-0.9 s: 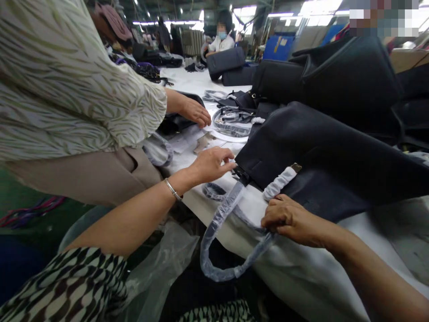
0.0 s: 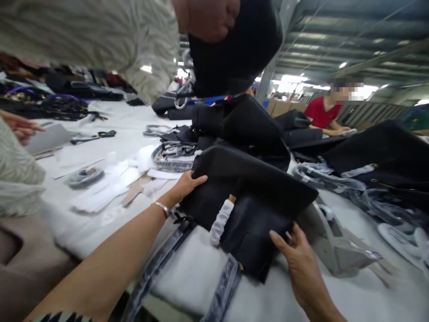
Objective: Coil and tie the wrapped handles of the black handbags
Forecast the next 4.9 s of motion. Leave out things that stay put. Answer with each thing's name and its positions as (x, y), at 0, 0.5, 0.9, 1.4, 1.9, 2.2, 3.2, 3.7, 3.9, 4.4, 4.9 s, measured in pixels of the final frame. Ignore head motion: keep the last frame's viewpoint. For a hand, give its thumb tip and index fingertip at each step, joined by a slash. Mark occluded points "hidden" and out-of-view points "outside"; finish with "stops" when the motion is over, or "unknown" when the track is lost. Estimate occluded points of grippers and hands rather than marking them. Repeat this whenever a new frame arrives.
black handbag with wrapped handles: (245, 201) (256, 158) (248, 164) (249, 171) (249, 171) (249, 171) (244, 169) (250, 173) (249, 173) (243, 171) (243, 171)
left hand: (209, 177)/(206, 177) (211, 154)/(205, 155) (215, 163)/(208, 164) (213, 176)/(212, 169) (241, 273)/(246, 251) (217, 237)/(235, 235) (205, 202)/(221, 201) (218, 225)/(234, 240) unknown
right hand: (279, 225)/(290, 211) (291, 169)/(299, 163) (269, 180)/(274, 178) (273, 304)/(257, 279) (267, 304)/(261, 307) (270, 315)/(260, 304) (283, 295)/(279, 318) (271, 296)/(268, 306) (270, 304)/outside (253, 300)/(248, 316) (249, 299)/(245, 317)

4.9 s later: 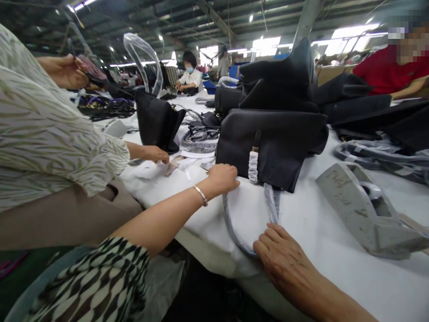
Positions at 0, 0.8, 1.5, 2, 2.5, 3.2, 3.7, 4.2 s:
coiled plastic-wrapped strap: (140, 156) (140, 156) (140, 156) (140, 156) (179, 165) (243, 220) (247, 234) (250, 232)
left hand: (238, 183)/(231, 179) (231, 171)/(230, 170) (259, 234)/(261, 218) (236, 248)/(236, 243) unknown
right hand: (266, 251)/(260, 262) (260, 258)/(258, 244) (261, 252)/(256, 246) (248, 225)/(240, 220) (171, 173)/(179, 168) (251, 237)/(246, 226) (260, 250)/(251, 243) (254, 257)/(247, 236)

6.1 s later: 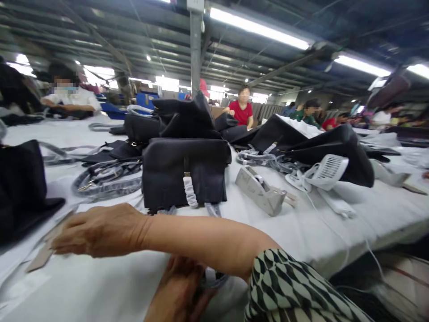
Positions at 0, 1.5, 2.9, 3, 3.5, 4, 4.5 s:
coiled plastic-wrapped strap: (211, 273) (200, 245) (209, 258) (210, 257) (211, 261) (213, 260) (212, 258)
brown cardboard strip: hidden (247, 321) outside outside outside outside outside
left hand: (207, 290)/(210, 263) (196, 270)/(192, 262) (219, 281)/(208, 250) (220, 282)/(210, 248) (222, 283)/(214, 258) stops

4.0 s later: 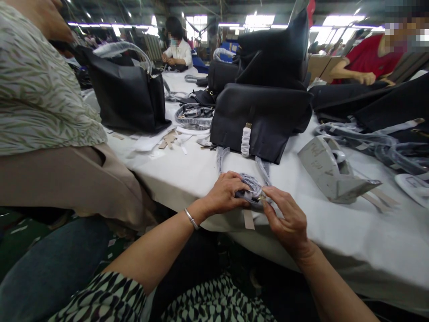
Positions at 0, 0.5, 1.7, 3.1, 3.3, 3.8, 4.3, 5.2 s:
brown cardboard strip: (248, 216) (240, 218) hidden hidden hidden (237, 194) (233, 202) (283, 207)
left hand: (249, 206)/(251, 191) (248, 205)/(250, 189) (245, 193)/(245, 185) (245, 190)/(243, 193) (243, 190)/(242, 192) (238, 188)/(239, 188) (237, 191)/(243, 195) (239, 204)/(244, 196)
right hand: (266, 205)/(261, 193) (250, 224)/(241, 218) (250, 190)/(249, 185) (250, 185)/(249, 189) (249, 186)/(247, 189) (247, 196)/(240, 194) (246, 204)/(236, 200) (246, 207)/(238, 200)

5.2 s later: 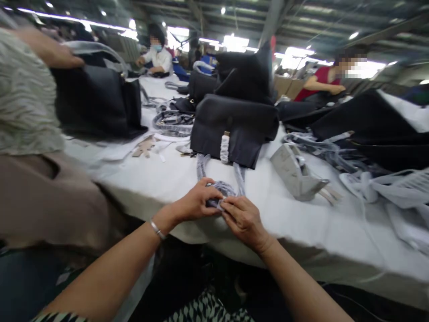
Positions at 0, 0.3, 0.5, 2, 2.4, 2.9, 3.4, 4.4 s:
coiled plastic-wrapped strap: (222, 195) (223, 194) (223, 193) (222, 190) (222, 195) (224, 194) (224, 192) (225, 168)
brown cardboard strip: (251, 208) (262, 209) (339, 187) hidden hidden hidden hidden hidden
left hand: (218, 210)/(223, 201) (217, 207)/(221, 199) (217, 207)/(221, 199) (219, 208)/(223, 197) (221, 210)/(219, 197) (221, 210)/(225, 200) (219, 207)/(225, 197) (214, 171)/(216, 165)
right hand: (225, 212)/(217, 205) (255, 203)/(249, 197) (342, 169)/(335, 172) (314, 199)/(321, 208) (225, 202)/(224, 206) (217, 214)/(218, 220) (217, 216)/(219, 218) (225, 177)/(227, 184)

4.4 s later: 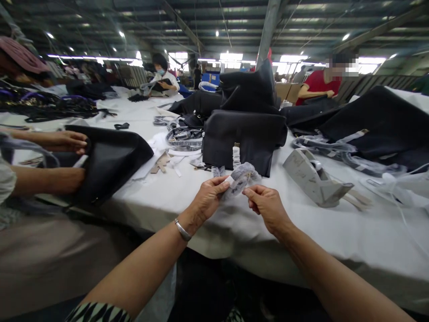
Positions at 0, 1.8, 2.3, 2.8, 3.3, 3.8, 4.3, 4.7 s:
black handbag with wrapped handles: (241, 141) (245, 128) outside (363, 91) hidden hidden hidden hidden
coiled plastic-wrapped strap: (241, 180) hidden (321, 115) (320, 120) hidden hidden hidden hidden
black handbag with wrapped handles: (249, 89) (249, 89) (249, 89) (249, 89) (252, 104) (251, 117) (249, 133) (248, 147)
right hand: (244, 189)/(246, 196) (260, 131)/(267, 135) unknown

